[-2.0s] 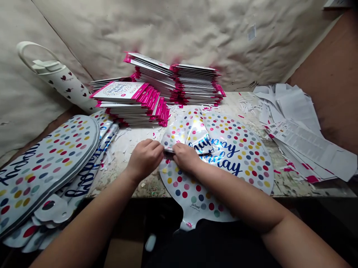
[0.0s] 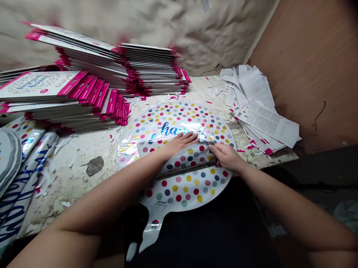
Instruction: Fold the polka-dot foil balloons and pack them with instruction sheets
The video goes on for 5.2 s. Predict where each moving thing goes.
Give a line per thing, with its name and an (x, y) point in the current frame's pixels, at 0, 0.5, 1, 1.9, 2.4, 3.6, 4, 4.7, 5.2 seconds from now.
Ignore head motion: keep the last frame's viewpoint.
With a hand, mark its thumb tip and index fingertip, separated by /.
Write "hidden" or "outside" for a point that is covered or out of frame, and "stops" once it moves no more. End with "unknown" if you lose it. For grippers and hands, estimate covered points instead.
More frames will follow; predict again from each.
polka-dot foil birthday balloon: (178, 155) (174, 154) (173, 154) (187, 177) (176, 151) hidden (203, 175) (234, 134) (236, 147)
white and pink printed envelope: (267, 124) (267, 124) (267, 124) (267, 124) (267, 124) (195, 155) (207, 141) (193, 161) (195, 164)
left hand: (194, 155)/(200, 140) (185, 174)/(188, 156) (189, 183)/(187, 160) (171, 181)/(183, 174) (173, 152)/(168, 155) unknown
right hand: (210, 147)/(213, 158) (200, 135)/(205, 144) (201, 160)/(201, 140) (200, 180)/(191, 178) (187, 148)/(186, 136) (184, 186)/(173, 174) (214, 169)/(204, 159) (236, 136)/(237, 130) (236, 148)/(231, 142)

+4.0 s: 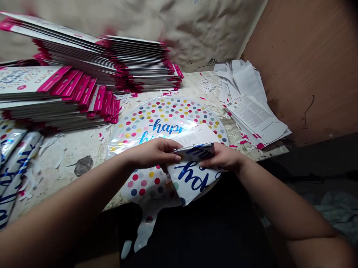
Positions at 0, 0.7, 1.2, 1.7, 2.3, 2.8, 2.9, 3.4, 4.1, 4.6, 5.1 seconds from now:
polka-dot foil birthday balloon: (193, 171) (226, 130) (227, 143) (220, 143) hidden hidden hidden hidden hidden hidden hidden
white and pink printed envelope: (197, 137) (185, 158) (187, 160) (186, 164) (188, 166) (190, 147) (183, 150) (187, 167) (187, 166) (191, 157) (165, 148)
left hand: (182, 156)/(184, 154) (203, 147)/(203, 142) (210, 153)/(211, 150) (207, 150)/(207, 149) (205, 144)/(206, 143) (186, 146)/(177, 119) (179, 149)/(172, 126) (173, 160)/(173, 169) (176, 160)/(177, 174) (174, 153)/(179, 165) (169, 188)/(174, 198)
right hand: (204, 165)/(195, 156) (228, 132)/(229, 126) (227, 144)/(223, 138) (214, 132)/(218, 135) (209, 142)/(213, 142) (197, 145)/(193, 129) (194, 146)/(192, 130) (183, 150)/(179, 151) (184, 154)/(179, 156) (184, 156)/(182, 159) (223, 161)/(221, 156)

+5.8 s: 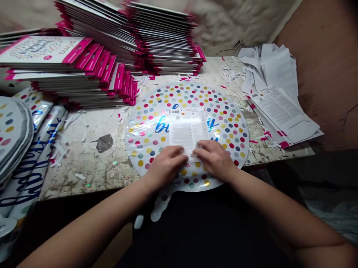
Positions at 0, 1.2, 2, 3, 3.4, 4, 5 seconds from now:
white and pink printed envelope: (188, 134) (194, 137) outside (30, 46) stops
left hand: (182, 161)/(187, 157) (178, 151)/(179, 156) outside/(14, 44) (187, 168)/(181, 170) (142, 157)/(150, 142) (143, 168)/(160, 156) (170, 144)/(171, 129)
right hand: (200, 158)/(194, 153) (198, 157)/(200, 163) (223, 127)/(223, 112) (214, 184)/(203, 163) (202, 149)/(196, 151) (244, 148)/(234, 137) (178, 127)/(180, 109)

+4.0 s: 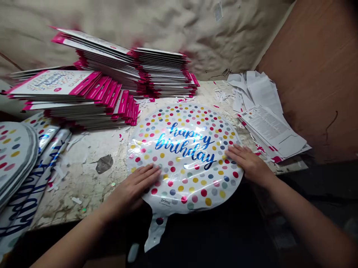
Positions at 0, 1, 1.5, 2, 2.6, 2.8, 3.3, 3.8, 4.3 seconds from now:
polka-dot foil birthday balloon: (185, 155) (185, 157) (184, 156) (152, 156) (149, 153) (147, 154) (159, 153) (155, 143) (173, 153)
polka-dot foil birthday balloon: hidden hidden hidden (182, 153) (180, 156) (182, 158) (191, 156) (198, 145) (198, 145)
left hand: (143, 189)/(159, 176) (169, 163)/(170, 148) (192, 159)/(183, 141) unknown
right hand: (240, 164)/(230, 154) (177, 147)/(179, 130) (232, 136)/(225, 130) (147, 154)/(142, 151) (150, 160)/(138, 156) (150, 161)/(138, 157) (200, 133)/(196, 121) (173, 132)/(171, 133) (198, 163)/(190, 159)

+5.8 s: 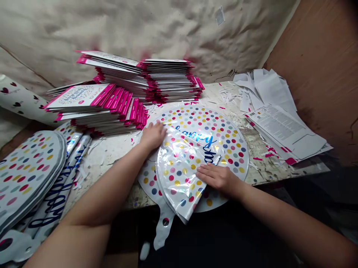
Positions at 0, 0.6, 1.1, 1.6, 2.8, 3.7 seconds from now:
polka-dot foil birthday balloon: (185, 164) (187, 169) (184, 170) (177, 164) (206, 183) (195, 159)
left hand: (171, 132)/(171, 125) (206, 156)/(210, 143) (208, 163)/(211, 147) (156, 152)/(156, 140) (193, 190)/(210, 187) (181, 155)/(179, 157)
right hand: (205, 178)/(196, 176) (213, 179)/(204, 177) (213, 189)/(203, 187) (206, 152)/(209, 160) (223, 185)/(210, 182) (198, 169)/(197, 153)

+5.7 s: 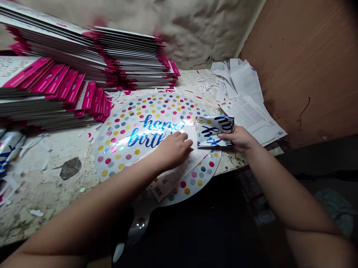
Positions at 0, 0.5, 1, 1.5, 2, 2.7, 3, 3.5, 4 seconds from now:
polka-dot foil birthday balloon: (215, 132) (214, 144) (208, 142) hidden hidden hidden hidden hidden hidden
white and pink printed envelope: (173, 164) (175, 169) (174, 169) (171, 166) (140, 145) (157, 144) (182, 173) (189, 182) (188, 181)
left hand: (192, 151)/(189, 149) (197, 156)/(194, 152) (194, 149)/(193, 148) (191, 146)/(189, 146) (152, 125)/(156, 121) (162, 122)/(159, 113) (167, 160)/(169, 156) (169, 168)/(171, 177) (166, 163)/(167, 180)
right hand: (218, 137)/(219, 130) (216, 151)/(211, 144) (206, 137)/(210, 132) (198, 152)/(201, 152) (177, 151)/(183, 138) (200, 141)/(189, 133) (185, 134)/(184, 132) (174, 162)/(170, 164) (177, 161)/(175, 165)

